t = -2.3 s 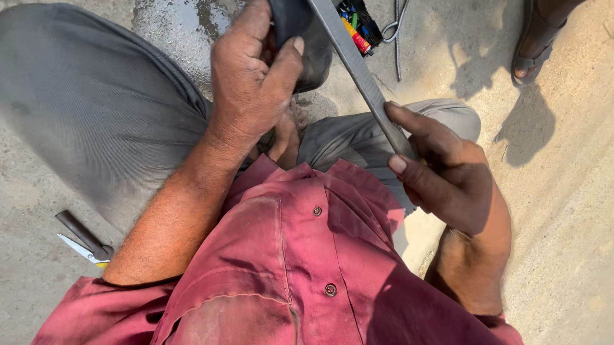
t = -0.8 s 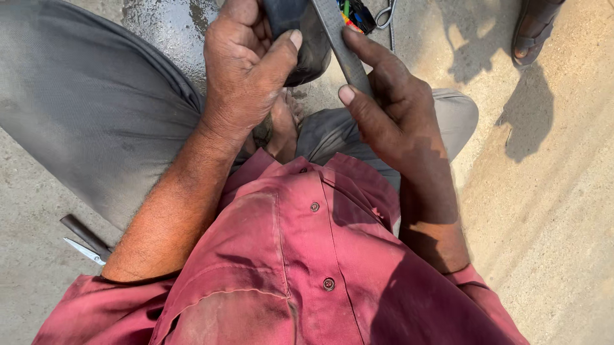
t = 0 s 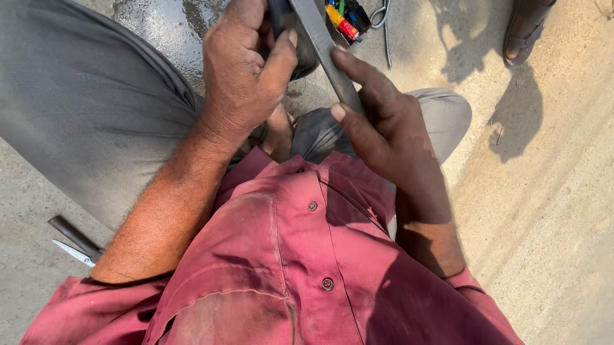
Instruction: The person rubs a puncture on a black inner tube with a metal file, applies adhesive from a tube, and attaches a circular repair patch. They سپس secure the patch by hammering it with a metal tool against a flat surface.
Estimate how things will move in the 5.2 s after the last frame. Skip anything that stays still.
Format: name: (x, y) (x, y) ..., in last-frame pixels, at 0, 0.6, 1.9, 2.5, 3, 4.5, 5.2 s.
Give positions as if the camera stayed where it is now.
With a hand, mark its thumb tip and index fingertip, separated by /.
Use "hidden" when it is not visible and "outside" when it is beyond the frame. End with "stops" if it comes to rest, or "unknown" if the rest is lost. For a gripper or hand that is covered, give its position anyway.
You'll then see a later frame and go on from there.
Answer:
black rubber inner tube: (296, 29) (282, 15) (303, 29) (315, 48) (306, 46) (296, 13) (282, 19)
flat metal file: (321, 46) (332, 46) (348, 55) (343, 63) (331, 51) (347, 38) (316, 36)
left hand: (292, 36)/(288, 12) (286, 33)/outside (297, 24)/outside (317, 28)/(314, 16) (312, 30)/(310, 22) (290, 34)/outside (291, 33)/outside
right hand: (347, 119)/(352, 64) (350, 124)/(353, 65) (370, 146)/(372, 86) (358, 148)/(365, 90) (355, 137)/(363, 81) (364, 127)/(369, 67) (341, 118)/(345, 61)

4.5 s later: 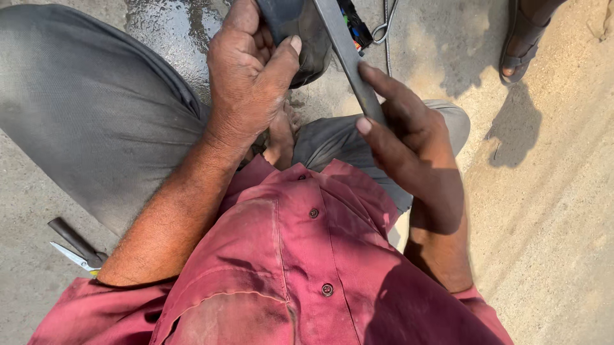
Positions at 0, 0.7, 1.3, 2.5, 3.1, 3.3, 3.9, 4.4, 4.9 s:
black rubber inner tube: (297, 27) (285, 32) (283, 18) (294, 17) (295, 20) (293, 23) (294, 21) (303, 34) (315, 41)
flat metal file: (345, 50) (316, 49) (332, 41) (334, 25) (339, 61) (327, 38) (343, 50) (346, 76) (353, 72)
left hand: (292, 46)/(290, 12) (293, 45)/(286, 1) (281, 42)/outside (298, 47)/(299, 5) (312, 54)/(307, 27) (308, 46)/(309, 12) (305, 51)/(293, 20) (304, 66)/(305, 27) (304, 63)/(306, 32)
right hand: (362, 133)/(367, 77) (341, 124)/(343, 71) (355, 131)/(358, 77) (346, 109)/(355, 54) (357, 147)/(366, 101) (344, 120)/(355, 69) (359, 134)/(366, 80) (373, 162)/(376, 111) (372, 155)/(374, 102)

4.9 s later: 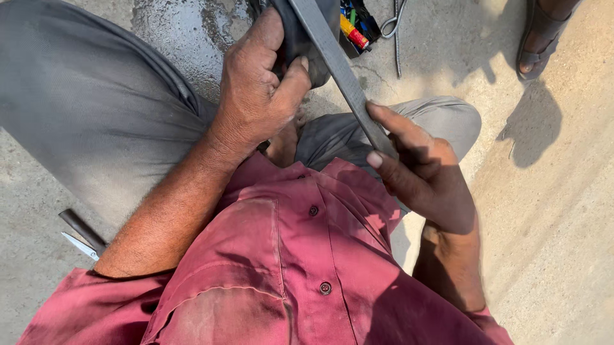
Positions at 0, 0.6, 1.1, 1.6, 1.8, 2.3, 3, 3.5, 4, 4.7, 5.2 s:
black rubber inner tube: (302, 40) (281, 14) (279, 22) (263, 13) (249, 8) outside outside outside outside (281, 5) (286, 10)
flat metal file: (341, 69) (428, 37) (413, 51) (373, 49) stops
left hand: (293, 63)/(292, 32) (269, 34)/(263, 14) outside/(228, 54) (227, 15)/(212, 58) (217, 16)/(206, 50) (208, 7)/(202, 47) (228, 12)/(233, 56) (245, 19)/(229, 34) (254, 23)/(248, 13) (273, 43)/(272, 14) (287, 47)/(290, 5)
right hand: (365, 153)/(365, 98) (416, 43)/(416, 47) (397, 70)/(404, 71) outside outside/(289, 7) outside outside outside outside outside outside

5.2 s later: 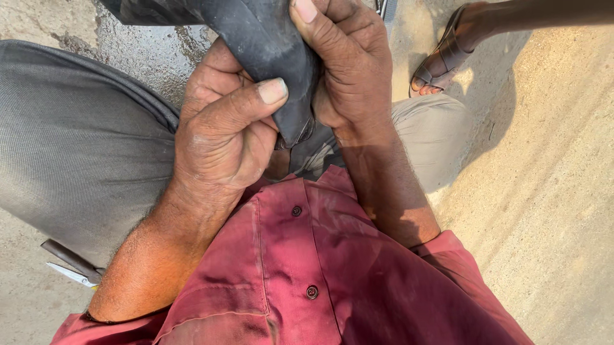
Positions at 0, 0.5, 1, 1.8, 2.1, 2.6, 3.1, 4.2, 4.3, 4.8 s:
black rubber inner tube: (271, 50) (277, 51) (279, 58) (251, 45) (239, 30) (259, 37) (255, 15) (274, 25) (272, 26) (284, 71)
red and yellow adhesive tube: (339, 42) (339, 42) (339, 42) (345, 31) outside (414, 9) (340, 34) (332, 40) (332, 42) (320, 46)
small black tube cap: hidden hidden (356, 53) (383, 46) (397, 43) (360, 59) (278, 66) (279, 54) (278, 56) (269, 58)
left hand: (274, 92)/(275, 46) (275, 93)/(278, 49) (259, 85)/(245, 59) (203, 52)/(213, 96) (198, 45)/(212, 82) (250, 68)/(222, 7) (285, 80)/(276, 57) (274, 58)/(263, 61) (276, 56)/(260, 55) (261, 52)/(257, 76)
right hand: (305, 6)/(291, 18) (313, 9)/(291, 22) outside/(368, 2) (358, 31)/(361, 22) (413, 22)/(401, 12) (392, 52)/outside (396, 11)/outside (393, 12)/(379, 0) (394, 12)/(377, 1) (383, 18)/(363, 8)

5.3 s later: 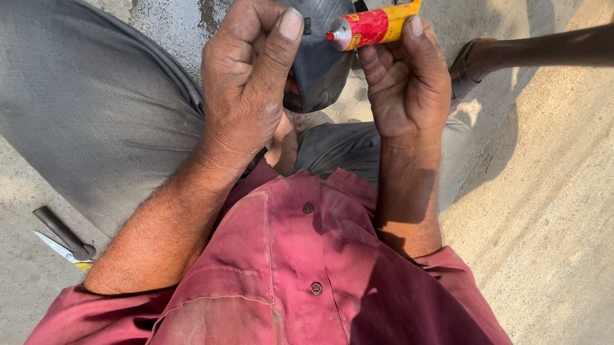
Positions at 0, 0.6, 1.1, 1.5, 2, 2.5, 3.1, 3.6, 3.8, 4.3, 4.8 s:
black rubber inner tube: (319, 53) (307, 58) (307, 60) (309, 60) (309, 60) (312, 62) (323, 60) (324, 59) (326, 60) (315, 45) (315, 48)
red and yellow adhesive tube: (377, 26) (325, 50) (315, 47) (329, 44) (315, 48) (346, 61) (379, 28) (396, 29) (396, 31) (428, 32) (367, 46)
small black tube cap: (306, 26) (253, 31) (251, 37) (253, 35) (258, 37) (261, 38) (303, 37) (323, 42) (325, 45) (422, 58) (377, 68)
left hand: (292, 28)/(294, 43) (276, 23)/(291, 25) (278, 29)/(294, 31) (277, 24)/(297, 32) (276, 29)/(292, 27) (278, 26)/(294, 24) (300, 35)/(303, 43) (311, 39)/(299, 50) (316, 40)/(303, 51) outside/(267, 10) (276, 22)/(269, 60)
right hand: (425, 21)/(400, 10) (433, 57)/(451, 35) (427, 48)/(459, 20) (436, 47)/(464, 20) (429, 39)/(455, 18) (423, 60)/(462, 38) (451, 28)/(444, 6) (441, 29)/(432, 13) (435, 27)/(425, 13) outside/(426, 4) (386, 22)/(392, 6)

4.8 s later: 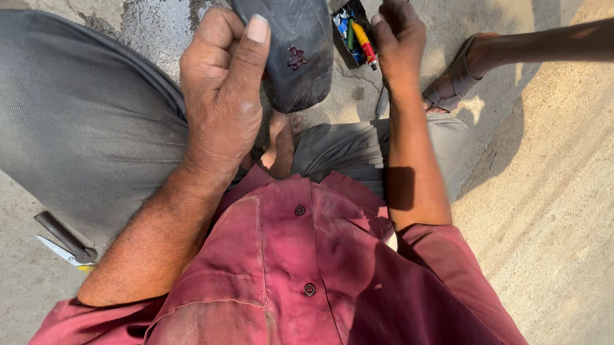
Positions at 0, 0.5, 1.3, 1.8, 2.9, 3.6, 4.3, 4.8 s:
black rubber inner tube: (297, 48) (291, 56) (287, 63) (289, 67) (287, 67) (287, 68) (283, 51) (283, 66)
left hand: (256, 24)/(252, 62) (247, 23)/(263, 44) (246, 27)/(263, 31) (246, 27)/(265, 38) (248, 22)/(265, 51) (249, 18)/(266, 47) (240, 12)/(260, 46) (237, 14)/(257, 51)
right hand: (378, 18)/(383, 1) (294, 150)/(305, 64) (280, 137)/(293, 50) (289, 127)/(307, 45) (290, 120)/(305, 40) (282, 136)/(280, 59) (279, 142)/(276, 65) (275, 134)/(284, 50)

